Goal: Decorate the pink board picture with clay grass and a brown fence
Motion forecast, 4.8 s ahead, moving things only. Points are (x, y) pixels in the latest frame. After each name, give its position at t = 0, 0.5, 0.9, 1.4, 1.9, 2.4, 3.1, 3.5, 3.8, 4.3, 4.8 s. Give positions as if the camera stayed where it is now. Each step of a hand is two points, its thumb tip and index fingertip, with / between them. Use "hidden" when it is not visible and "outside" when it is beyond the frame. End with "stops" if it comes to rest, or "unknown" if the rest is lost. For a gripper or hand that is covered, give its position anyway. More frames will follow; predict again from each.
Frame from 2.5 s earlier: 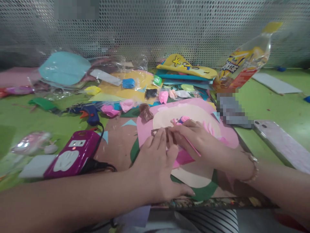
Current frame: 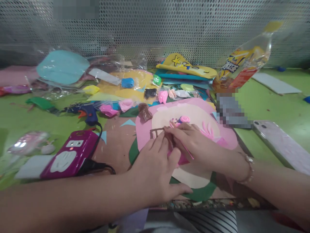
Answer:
thin pink clay sculpting tool: (182, 142) (181, 143) (183, 149) (187, 152) (189, 154) (193, 152) (191, 155) (192, 153) (187, 150) (188, 149) (188, 152)
left hand: (191, 191)/(176, 150) (189, 189)/(182, 169) (189, 192)/(180, 165) (189, 192)/(179, 166) (189, 189)/(178, 169) (188, 189)/(178, 168) (187, 191)/(178, 169) (188, 191)/(178, 169) (188, 191)/(178, 168) (187, 191)/(178, 168) (191, 196)/(176, 154)
right hand: (177, 148)/(166, 132) (175, 147)/(165, 134) (177, 152)/(164, 139) (179, 153)/(163, 141) (182, 156)/(165, 145) (182, 152)/(167, 145) (184, 156)/(166, 148) (185, 154)/(166, 145) (182, 153)/(166, 141) (184, 153)/(167, 141) (181, 154)/(169, 147)

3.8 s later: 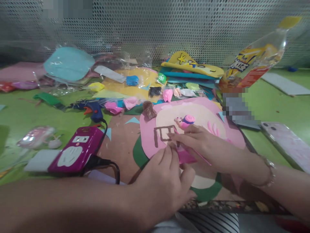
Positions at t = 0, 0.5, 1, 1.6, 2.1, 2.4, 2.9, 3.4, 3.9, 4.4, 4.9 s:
thin pink clay sculpting tool: (193, 150) (194, 149) (194, 152) (190, 142) (188, 142) (189, 141) (185, 145) (190, 151) (192, 156) (183, 153) (180, 149)
left hand: (193, 191)/(183, 168) (192, 191)/(183, 168) (196, 196)/(180, 154) (199, 196)/(180, 147) (194, 181)/(177, 144) (194, 183)/(179, 145) (201, 205)/(185, 168) (198, 201)/(185, 167) (198, 200)/(185, 167) (201, 204)/(186, 168) (201, 203)/(187, 167)
right hand: (187, 153)/(171, 140) (189, 152)/(172, 140) (186, 154)/(174, 146) (184, 149)/(173, 138) (186, 148)/(171, 136) (182, 148)/(169, 130) (179, 149)/(167, 133) (185, 154)/(168, 142) (186, 159)/(167, 145) (176, 157)/(160, 145) (175, 152)/(159, 139)

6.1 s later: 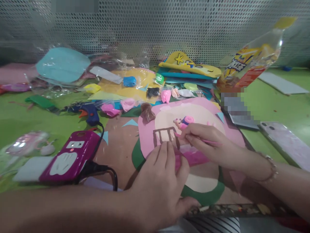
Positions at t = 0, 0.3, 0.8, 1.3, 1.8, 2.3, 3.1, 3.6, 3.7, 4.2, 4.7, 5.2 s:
thin pink clay sculpting tool: (196, 139) (194, 141) (191, 135) (187, 137) (184, 137) (184, 138) (197, 145) (195, 145) (196, 145) (196, 145) stops
left hand: (198, 203)/(183, 159) (200, 203)/(181, 152) (195, 189)/(178, 142) (199, 198)/(179, 144) (200, 201)/(181, 145) (200, 200)/(180, 144) (203, 206)/(180, 147) (204, 207)/(182, 150) (204, 206)/(181, 150) (204, 207)/(181, 151) (203, 206)/(182, 150) (200, 203)/(181, 155)
right hand: (188, 136)/(183, 144) (184, 138)/(179, 143) (185, 136)/(173, 132) (180, 140)/(169, 132) (179, 142)/(167, 131) (180, 142)/(168, 130) (186, 143)/(180, 147) (185, 143)/(178, 149) (185, 143)/(178, 148) (185, 144)/(179, 150) (185, 146)/(177, 149) (183, 144)/(175, 149)

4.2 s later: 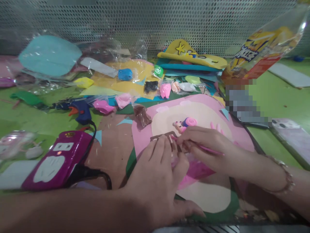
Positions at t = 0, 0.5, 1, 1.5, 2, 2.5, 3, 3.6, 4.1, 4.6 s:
thin pink clay sculpting tool: (199, 146) (198, 148) (196, 147) (199, 145) (200, 145) (191, 147) (189, 145) (189, 144) (190, 144) (194, 144)
left hand: (207, 215)/(182, 151) (206, 213)/(182, 151) (202, 209)/(181, 156) (200, 205)/(182, 158) (202, 203)/(181, 153) (207, 227)/(195, 178) (207, 224)/(195, 178) (206, 222)/(194, 175) (207, 225)/(195, 177) (206, 223)/(195, 176)
right hand: (187, 145)/(180, 152) (186, 147)/(178, 151) (185, 146)/(176, 151) (187, 143)/(180, 151) (190, 143)/(182, 149) (181, 148)/(173, 151) (179, 144)/(175, 152) (179, 144)/(173, 150) (180, 144)/(174, 150) (182, 143)/(175, 147)

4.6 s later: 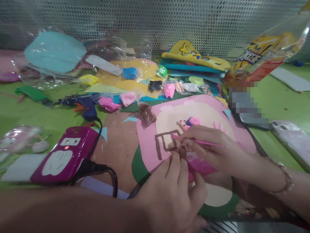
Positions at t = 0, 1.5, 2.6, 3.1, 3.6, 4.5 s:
thin pink clay sculpting tool: (199, 142) (196, 149) (198, 149) (212, 145) (208, 143) (203, 161)
left hand: (209, 218)/(198, 174) (209, 219)/(201, 174) (208, 221)/(200, 173) (211, 222)/(197, 170) (204, 205)/(186, 150) (207, 216)/(193, 171)
right hand: (187, 141)/(180, 145) (189, 149)/(180, 154) (191, 149)/(180, 154) (197, 141)/(188, 146) (199, 142)/(191, 146) (195, 157)/(190, 165)

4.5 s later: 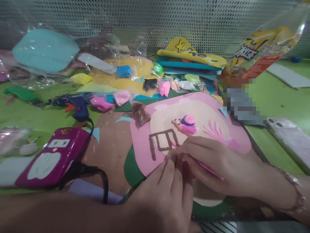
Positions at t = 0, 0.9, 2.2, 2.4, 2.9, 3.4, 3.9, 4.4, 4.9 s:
thin pink clay sculpting tool: (197, 161) (187, 142) (198, 144) (197, 148) (198, 161) (196, 156) (199, 159) (198, 163) (205, 152)
left hand: (201, 217)/(187, 171) (203, 220)/(190, 173) (200, 223)/(183, 171) (198, 219)/(182, 169) (205, 226)/(189, 166) (205, 227)/(189, 169) (202, 216)/(187, 171) (204, 225)/(191, 168) (180, 178)/(185, 164)
right hand: (188, 157)/(183, 165) (182, 149)/(167, 132) (189, 145)/(180, 146) (193, 149)/(186, 154) (189, 160)/(185, 168) (189, 159)/(185, 167) (191, 159)/(184, 167) (188, 161)/(184, 169) (195, 152)/(186, 159)

